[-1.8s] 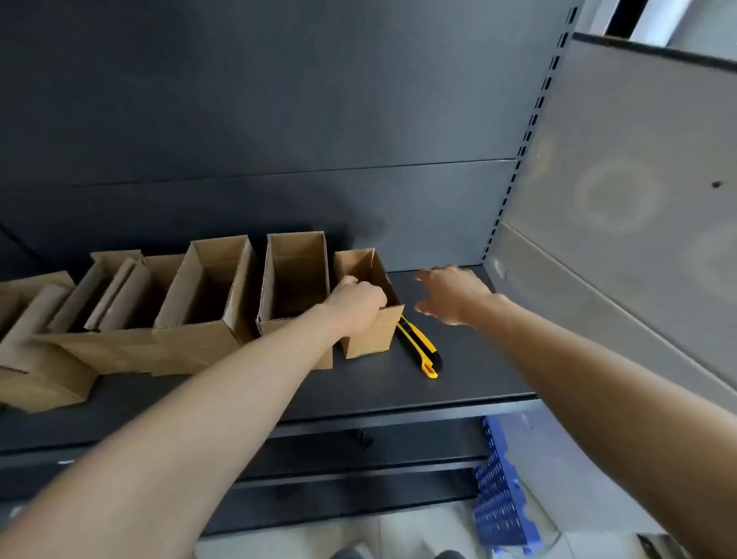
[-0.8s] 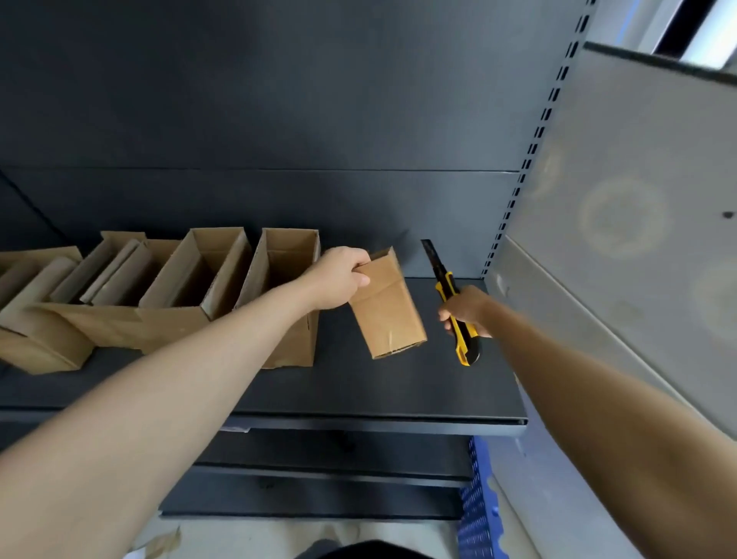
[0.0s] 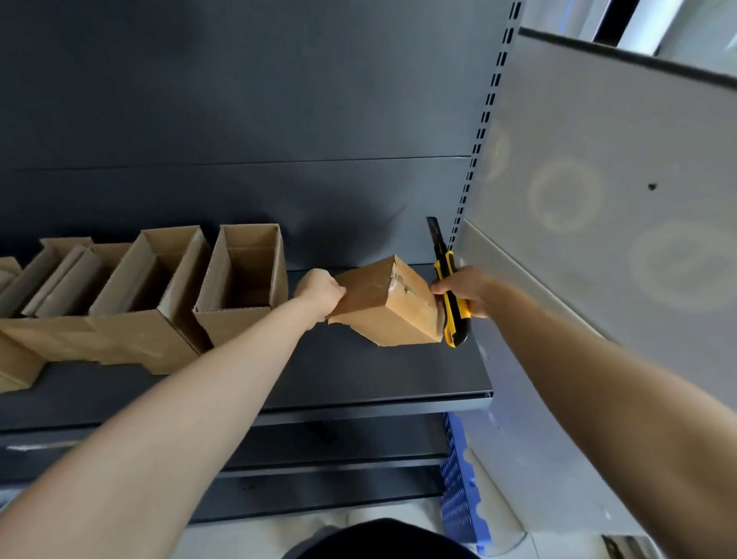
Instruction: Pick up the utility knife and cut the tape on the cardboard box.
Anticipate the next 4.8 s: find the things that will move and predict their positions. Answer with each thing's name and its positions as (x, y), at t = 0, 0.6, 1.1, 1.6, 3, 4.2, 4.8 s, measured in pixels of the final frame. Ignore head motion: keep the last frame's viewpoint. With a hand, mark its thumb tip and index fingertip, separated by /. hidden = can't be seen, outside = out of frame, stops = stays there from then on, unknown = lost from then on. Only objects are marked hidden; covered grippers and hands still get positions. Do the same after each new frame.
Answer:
small brown cardboard box: (387, 302) (364, 307) (366, 306) (367, 309) (370, 312) (377, 313) (378, 314)
yellow and black utility knife: (448, 286) (405, 279) (396, 264) (376, 254) (431, 253) (490, 330) (486, 345)
left hand: (341, 279)/(335, 286) (351, 299)/(343, 257) (352, 304)/(350, 257) (350, 308)/(353, 258) (349, 312)/(353, 260) (381, 320)/(388, 263) (381, 323)/(385, 264)
right hand: (432, 295)/(435, 293) (400, 286)/(401, 279) (394, 274)/(405, 276) (381, 261)/(387, 263) (412, 254)/(420, 258) (461, 300)/(474, 326) (453, 317)/(462, 340)

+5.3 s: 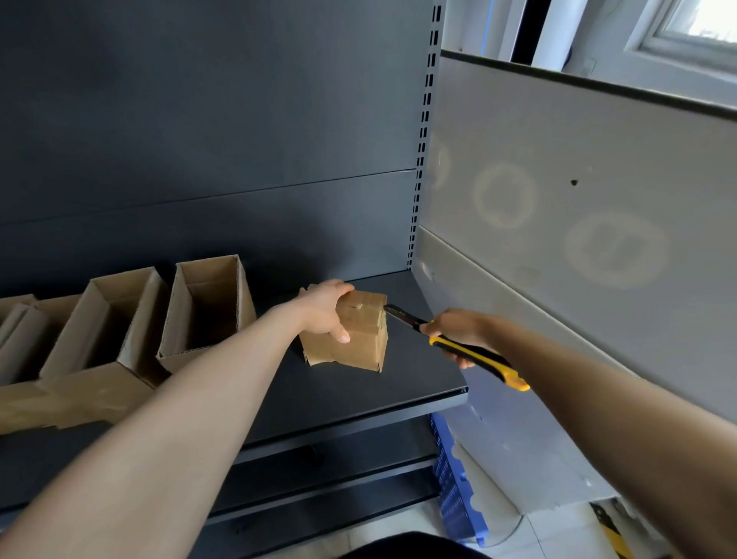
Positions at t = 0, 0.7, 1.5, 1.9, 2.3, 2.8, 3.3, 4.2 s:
small brown cardboard box: (348, 331) (343, 329) (344, 333) (343, 335) (346, 336) (333, 333) (331, 335) (321, 334)
yellow and black utility knife: (458, 347) (452, 346) (402, 309) (403, 304) (415, 293) (396, 283) (388, 269) (471, 256)
left hand: (349, 339)/(352, 284) (346, 336)/(349, 282) (353, 322)/(342, 294) (358, 311)/(314, 276) (357, 336)/(338, 286) (325, 348)/(322, 291) (321, 345)/(321, 289) (302, 346)/(321, 292)
right hand: (425, 329)/(438, 345) (423, 333)/(436, 350) (380, 283)/(384, 296) (378, 281)/(382, 289) (390, 274)/(398, 282) (376, 294)/(379, 294) (370, 278)/(363, 283) (435, 265)/(440, 262)

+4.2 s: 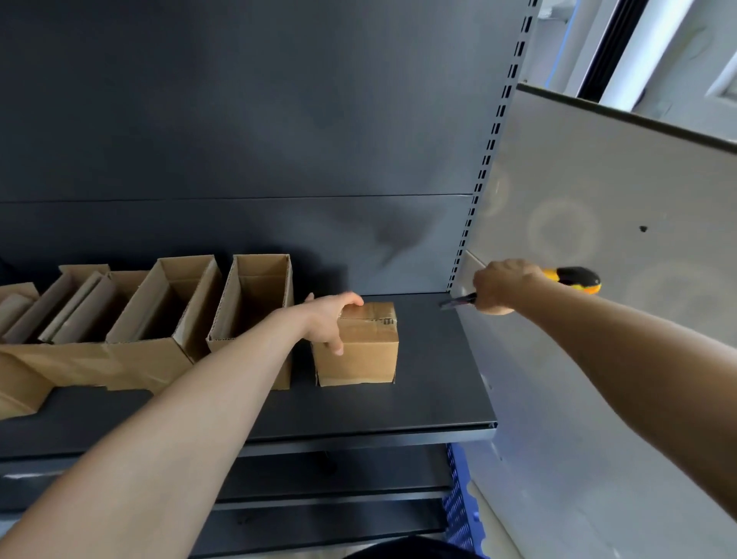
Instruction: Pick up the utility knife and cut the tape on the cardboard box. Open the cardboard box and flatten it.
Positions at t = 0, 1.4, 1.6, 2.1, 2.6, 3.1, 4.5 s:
yellow and black utility knife: (523, 289) (440, 361) stops
left hand: (338, 351)/(362, 302) (334, 323)/(298, 296) (347, 319)/(317, 319) (344, 319)/(315, 314) (352, 319)/(318, 313) (363, 307)/(322, 310) (386, 345)/(387, 323)
right hand: (481, 293)/(486, 290) (368, 326)/(379, 306) (366, 332)/(381, 319) (374, 328)/(391, 336) (380, 319)/(386, 321) (387, 311)/(387, 315) (396, 313)/(401, 315)

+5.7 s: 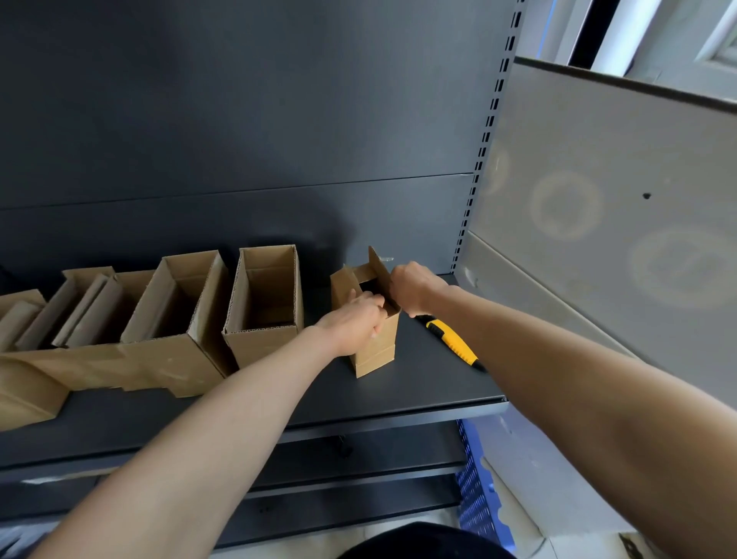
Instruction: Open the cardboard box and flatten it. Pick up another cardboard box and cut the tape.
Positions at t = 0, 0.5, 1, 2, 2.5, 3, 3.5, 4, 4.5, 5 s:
small brown cardboard box: (368, 323) (372, 318) (371, 313) (377, 340) (382, 329) (386, 322) (381, 322) (388, 319) (368, 350) (369, 355)
left hand: (374, 324)/(378, 329) (379, 308)/(373, 310) (365, 289)/(365, 285) (369, 342)/(374, 321) (357, 330)/(358, 311) (370, 334)/(358, 298) (354, 289)/(331, 251) (358, 311)/(353, 291) (372, 356)/(365, 332) (371, 367)/(368, 343)
right hand: (416, 303)/(411, 299) (407, 281)/(403, 291) (394, 284)/(392, 286) (386, 303)/(403, 292) (397, 285)/(415, 291) (415, 268)/(424, 286) (406, 292)/(417, 282) (442, 295)/(435, 293) (417, 357)/(435, 368) (418, 354)/(431, 350)

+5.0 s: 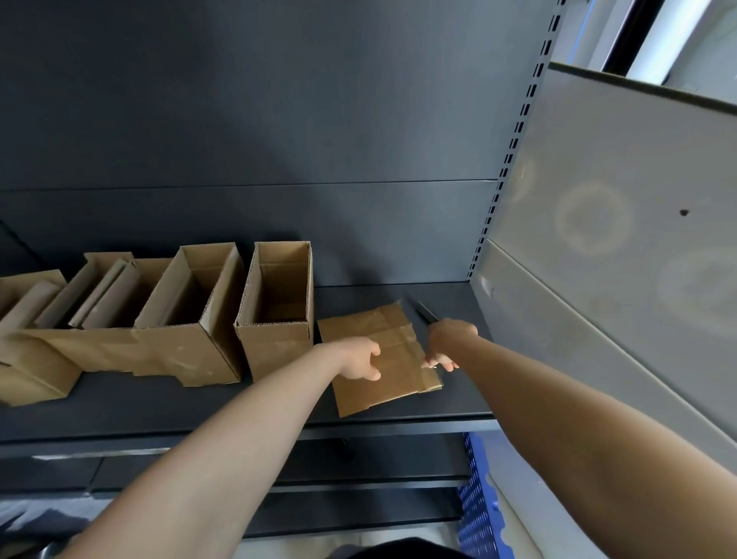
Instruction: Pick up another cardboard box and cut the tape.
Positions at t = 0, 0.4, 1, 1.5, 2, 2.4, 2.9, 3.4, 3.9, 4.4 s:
small brown cardboard box: (379, 358) (378, 361) (378, 361) (378, 361) (378, 361) (378, 361) (374, 359) (316, 335) (308, 322) (308, 322)
yellow and black utility knife: (431, 319) (431, 319) (431, 319) (431, 319) (431, 319) (431, 319) (431, 319) (431, 319) (431, 319) (455, 344)
medium brown cardboard box: (276, 308) (276, 308) (270, 311) (296, 257) (403, 276) (471, 294) (446, 303) (412, 311) (392, 327) (392, 326)
left hand: (380, 371)/(378, 347) (365, 287)/(376, 280) (285, 301)/(289, 298) (238, 236)/(237, 233) (348, 292)/(348, 290) (409, 309)/(405, 306) (404, 369)/(391, 329) (313, 369)/(334, 324) (398, 313)/(371, 272) (427, 310)/(370, 268)
right hand: (429, 362)/(442, 358) (409, 297)/(419, 304) (357, 284)/(360, 289) (354, 238)/(368, 258) (425, 236)/(437, 273) (440, 265)/(479, 233) (415, 283)/(456, 242) (379, 289)/(421, 246) (435, 291)/(429, 303) (442, 351)/(452, 335)

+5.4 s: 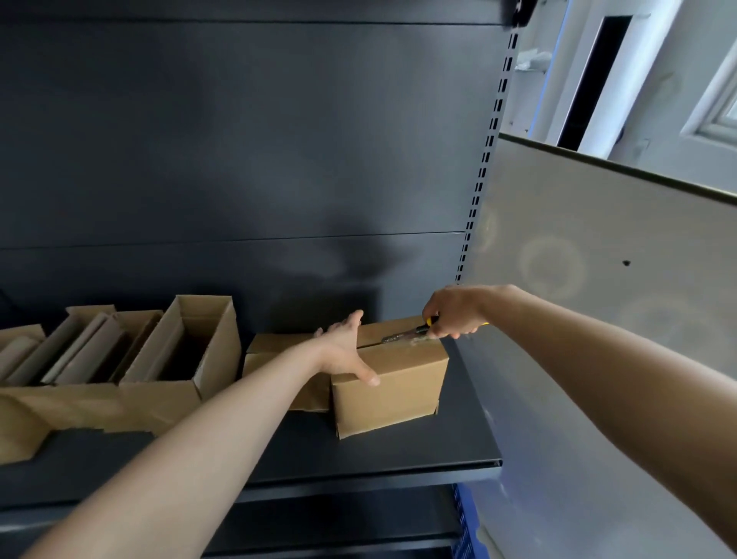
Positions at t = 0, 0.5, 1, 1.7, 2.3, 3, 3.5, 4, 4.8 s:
yellow and black utility knife: (439, 324) (447, 306) (480, 294) (473, 334) (477, 340) (473, 336) (591, 361) (549, 418) (539, 457)
medium brown cardboard box: (389, 376) (387, 376) (387, 375) (389, 373) (417, 379) (410, 380) (406, 378) stops
left hand: (379, 381)/(360, 308) (378, 382)/(364, 312) (372, 381)/(373, 321) (400, 354)/(367, 310) (401, 361)/(403, 298) (398, 372)/(402, 311) (397, 370)/(397, 309) (431, 386)/(446, 335) (431, 385)/(444, 333)
right hand: (430, 332)/(440, 336) (415, 323)/(413, 324) (453, 312)/(453, 312) (452, 317)/(457, 332) (453, 326)/(458, 341) (444, 335)/(453, 352) (535, 369)/(545, 375) (517, 380)/(529, 408) (501, 392)/(500, 421)

